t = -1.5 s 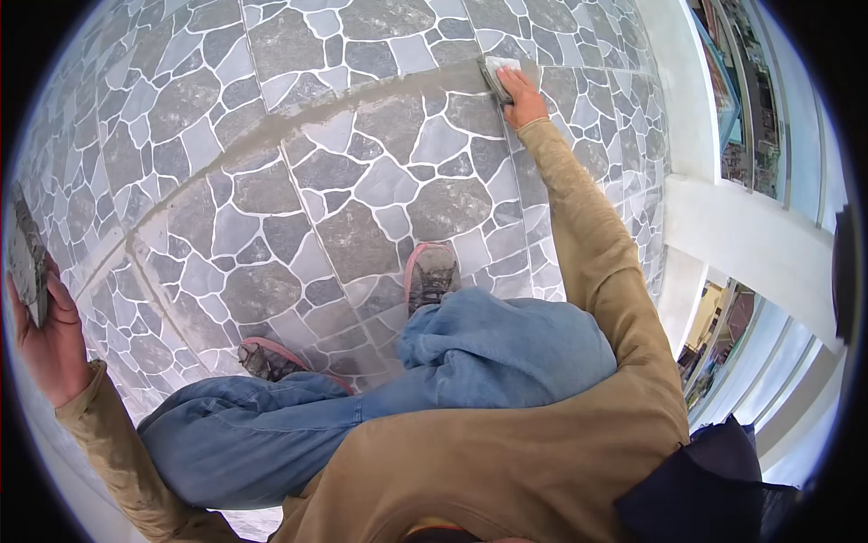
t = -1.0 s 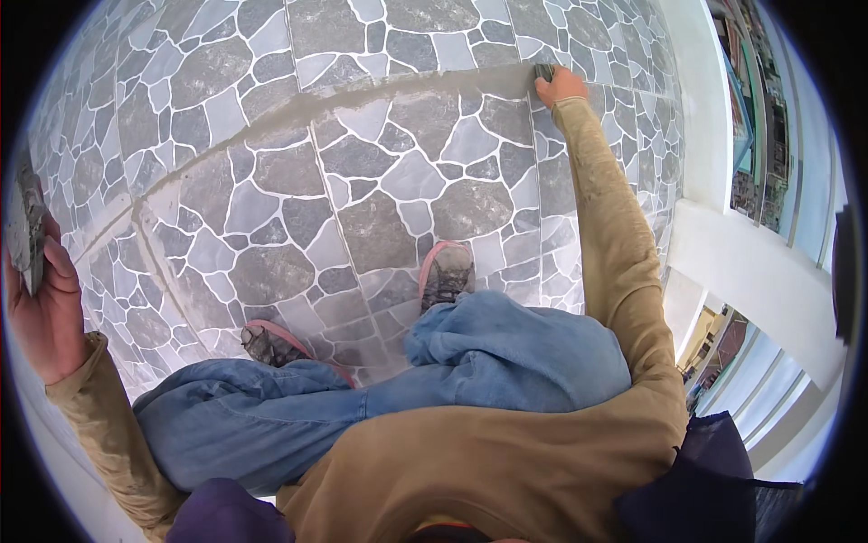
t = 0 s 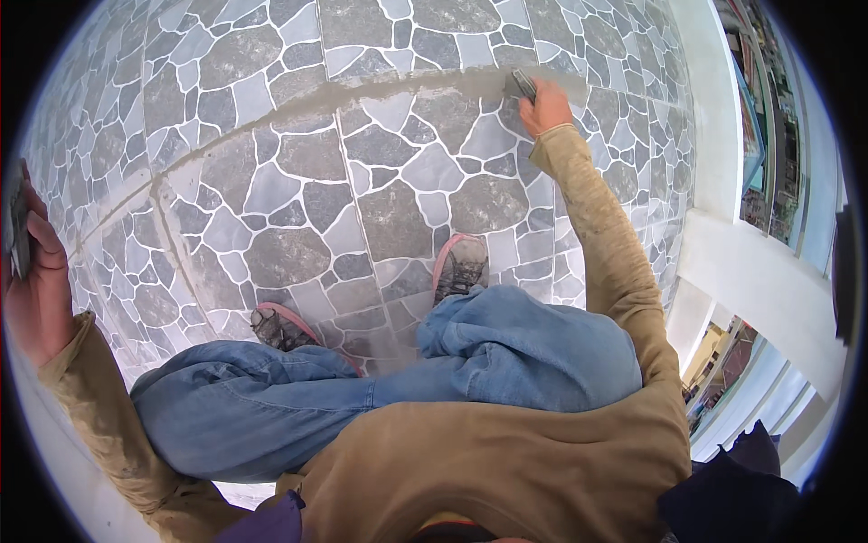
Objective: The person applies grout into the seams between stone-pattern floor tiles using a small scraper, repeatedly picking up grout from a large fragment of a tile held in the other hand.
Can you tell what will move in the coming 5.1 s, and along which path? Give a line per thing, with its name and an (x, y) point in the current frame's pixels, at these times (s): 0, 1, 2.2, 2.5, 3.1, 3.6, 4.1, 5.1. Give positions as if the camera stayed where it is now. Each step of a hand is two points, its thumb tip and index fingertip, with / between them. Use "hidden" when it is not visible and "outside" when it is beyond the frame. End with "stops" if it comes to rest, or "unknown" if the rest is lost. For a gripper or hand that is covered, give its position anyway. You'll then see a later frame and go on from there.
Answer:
small grout scraper: (523, 87) (547, 66) (553, 143) (499, 121) (541, 132) (511, 138) (551, 101) (545, 171)
tile fragment loaded with grout: (44, 179) (60, 167) (72, 158) (83, 140) (81, 170) (79, 163) (98, 164) (426, 88)
right hand: (517, 100)/(518, 82) (555, 75)/(555, 63) (562, 160)/(554, 137) (496, 140)/(505, 128) (562, 152)/(541, 125) (508, 161)/(519, 148) (561, 125)/(553, 97) (562, 190)/(546, 162)

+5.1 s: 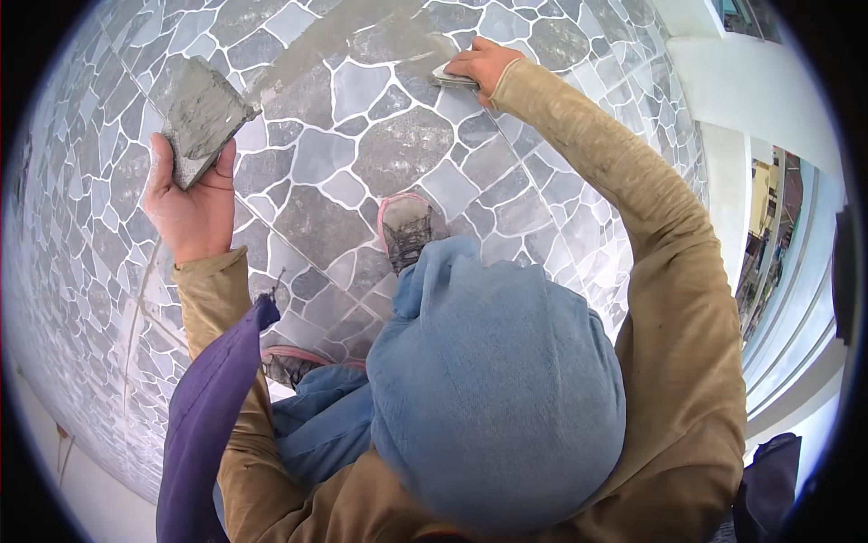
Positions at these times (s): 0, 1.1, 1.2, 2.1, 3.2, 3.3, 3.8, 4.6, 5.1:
small grout scraper: (454, 76) (489, 102) (454, 131) (506, 86) (533, 164) (543, 162) (505, 167) (537, 163) (464, 122)
tile fragment loaded with grout: (203, 119) (262, 107) (274, 107) (261, 96) (103, 269) (103, 270) (120, 257) (154, 243) (402, 122)
left hand: (156, 143)/(186, 113) (209, 120)/(239, 101) (230, 110)/(261, 94) (210, 87)/(247, 83) (88, 284)/(92, 254) (88, 286)/(91, 256) (94, 270)/(109, 245) (118, 251)/(139, 230) (364, 106)/(399, 108)
right hand: (487, 84)/(449, 66) (496, 139)/(488, 104) (469, 150)/(463, 118) (521, 98)/(510, 84) (522, 181)/(530, 150) (536, 176)/(543, 148) (508, 188)/(515, 158) (564, 181)/(530, 159) (482, 145)/(455, 100)

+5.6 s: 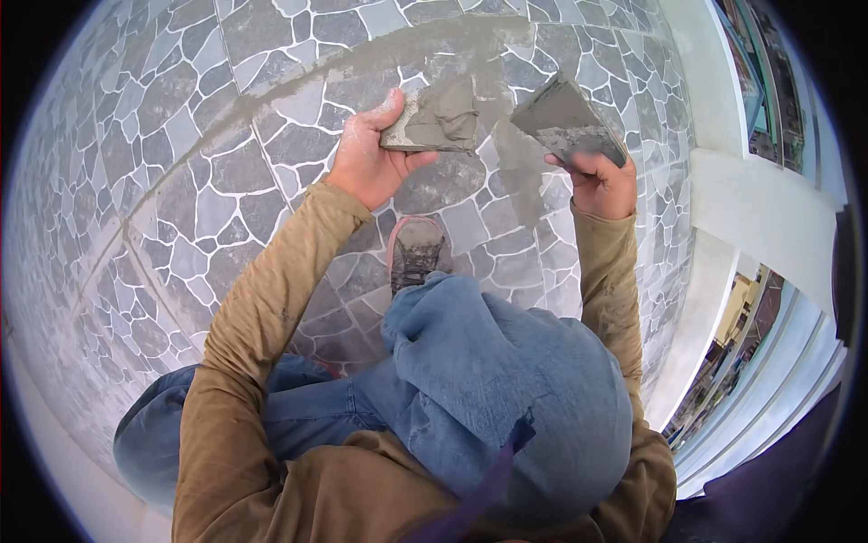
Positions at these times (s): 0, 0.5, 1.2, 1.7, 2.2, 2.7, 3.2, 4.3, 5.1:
small grout scraper: (567, 125) (557, 132) (505, 152) (460, 60) (529, 225) (512, 111) (537, 156) (445, 62) (478, 41)
tile fragment loaded with grout: (433, 117) (422, 113) (416, 107) (339, 70) (294, 59) (232, 78) (264, 53) (251, 63) (265, 58)
left hand: (395, 89)/(431, 102) (386, 82)/(412, 94) (373, 98)/(407, 97) (298, 60)/(339, 48) (248, 67)/(287, 44) (199, 87)/(236, 64) (226, 66)/(265, 43) (208, 81)/(242, 57) (221, 74)/(256, 55)
right hand: (583, 157)/(581, 117) (583, 164)/(572, 125) (528, 175)/(523, 136) (467, 64)/(460, 57) (549, 246)/(528, 221) (539, 136)/(515, 109) (555, 177)/(537, 145) (448, 89)/(448, 69) (510, 66)/(482, 36)

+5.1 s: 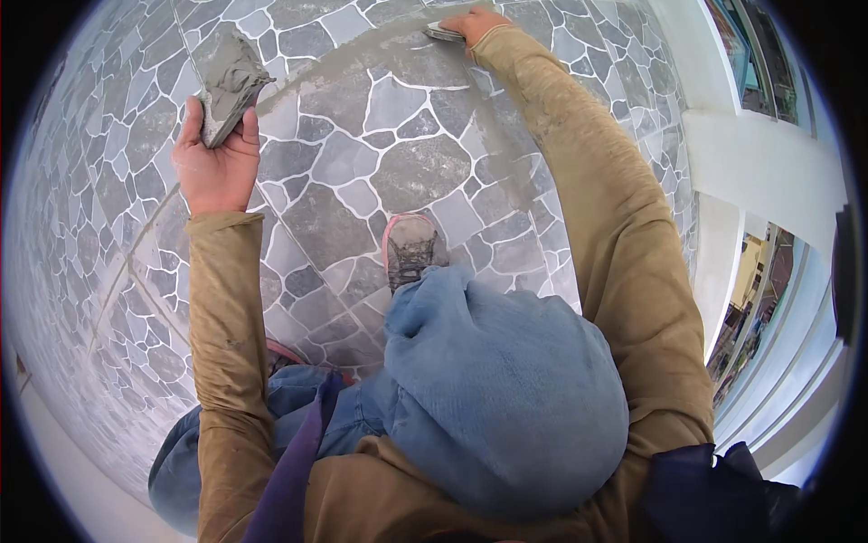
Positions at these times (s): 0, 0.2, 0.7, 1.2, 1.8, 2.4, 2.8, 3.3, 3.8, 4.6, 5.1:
small grout scraper: (445, 31) (498, 127) (419, 116) (474, 82) (472, 30) (450, 76) (449, 49) (444, 27) (527, 176) (603, 170) (545, 59)
tile fragment loaded with grout: (231, 84) (221, 95) (314, 77) (334, 98) (279, 77) (142, 238) (136, 247) (122, 229) (119, 246) (111, 225) (119, 229)
left hand: (192, 106)/(221, 82) (178, 114)/(207, 90) (256, 83)/(293, 61) (291, 92)/(324, 84) (239, 70)/(267, 66) (108, 232)/(134, 213) (104, 256)/(122, 223) (96, 246)/(110, 215) (97, 258)/(107, 229) (90, 237)/(103, 212) (93, 242)/(108, 219)
right hand: (480, 51)/(448, 25) (525, 156)/(493, 124) (450, 123)/(437, 111) (494, 109)/(485, 52) (483, 42)/(485, 26) (463, 93)/(463, 75) (481, 62)/(450, 40) (474, 39)/(437, 14) (555, 191)/(523, 163) (600, 196)/(596, 168) (544, 79)/(543, 52)

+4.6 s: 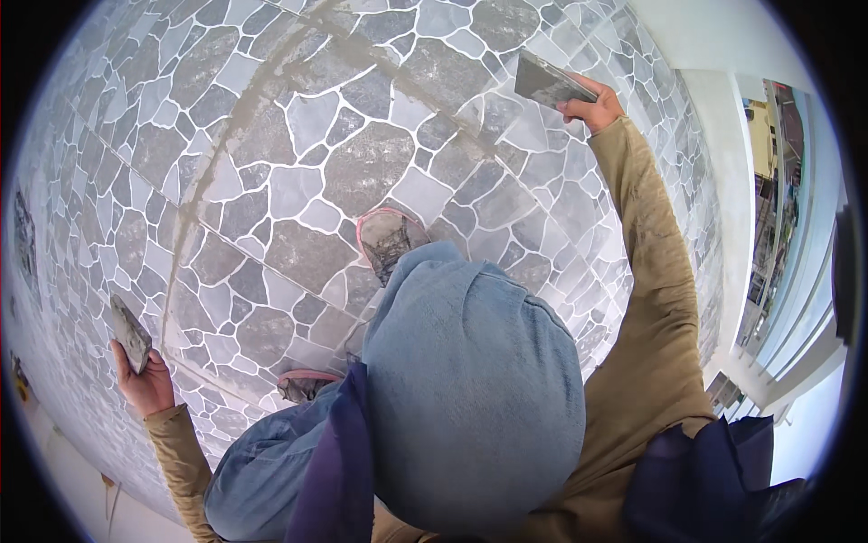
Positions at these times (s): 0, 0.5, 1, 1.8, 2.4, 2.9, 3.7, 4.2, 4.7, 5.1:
small grout scraper: (551, 84) (435, 3) outside hidden outside hidden outside outside outside outside
tile fragment loaded with grout: (130, 333) (137, 333) (140, 372) outside outside outside outside outside (189, 3) (223, 2)
left hand: (118, 350)/(120, 326) (121, 352)/(126, 329) (128, 393)/(125, 370) outside (137, 13)/outside outside outside (220, 6)/outside (157, 18)/outside outside
right hand: (559, 112)/(543, 85) (444, 22)/outside outside unknown

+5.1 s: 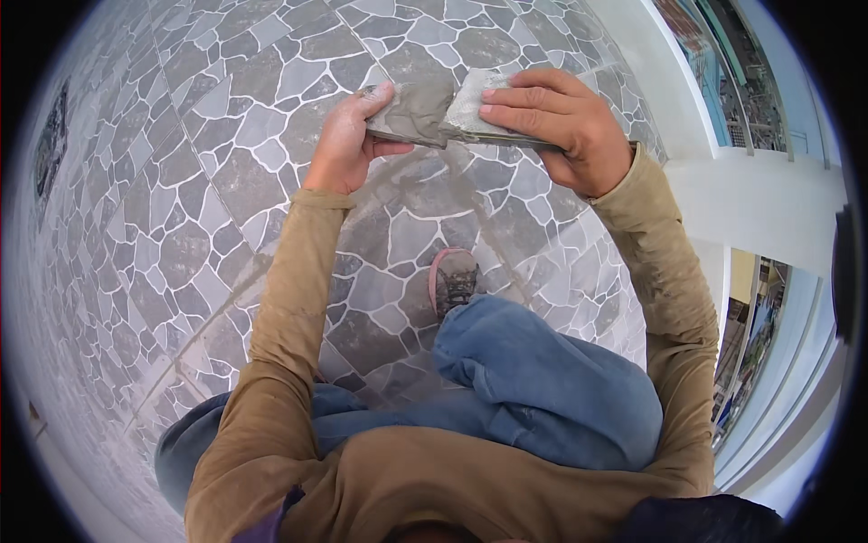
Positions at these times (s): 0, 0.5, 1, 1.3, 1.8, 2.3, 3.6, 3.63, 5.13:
small grout scraper: (488, 111) (532, 100) (523, 109) (543, 99) (533, 115) (497, 129) (486, 150) (494, 137) (531, 102)
tile fragment loaded with grout: (411, 110) (357, 67) (365, 121) (368, 114) (350, 123) (366, 119) (325, 114) (326, 111) (338, 114)
left hand: (386, 84)/(405, 96) (323, 58)/(344, 61) (333, 111)/(354, 112) (335, 108)/(354, 107) (320, 116)/(339, 112) (332, 115)/(353, 112) (292, 114)/(315, 106) (292, 114)/(314, 106) (303, 116)/(324, 109)
right hand: (545, 131)/(490, 111) (540, 100)/(528, 89) (543, 129)/(522, 103) (555, 126)/(539, 99) (546, 135)/(535, 110) (513, 145)/(504, 123) (507, 157)/(492, 129) (511, 149)/(497, 122) (539, 117)/(536, 103)

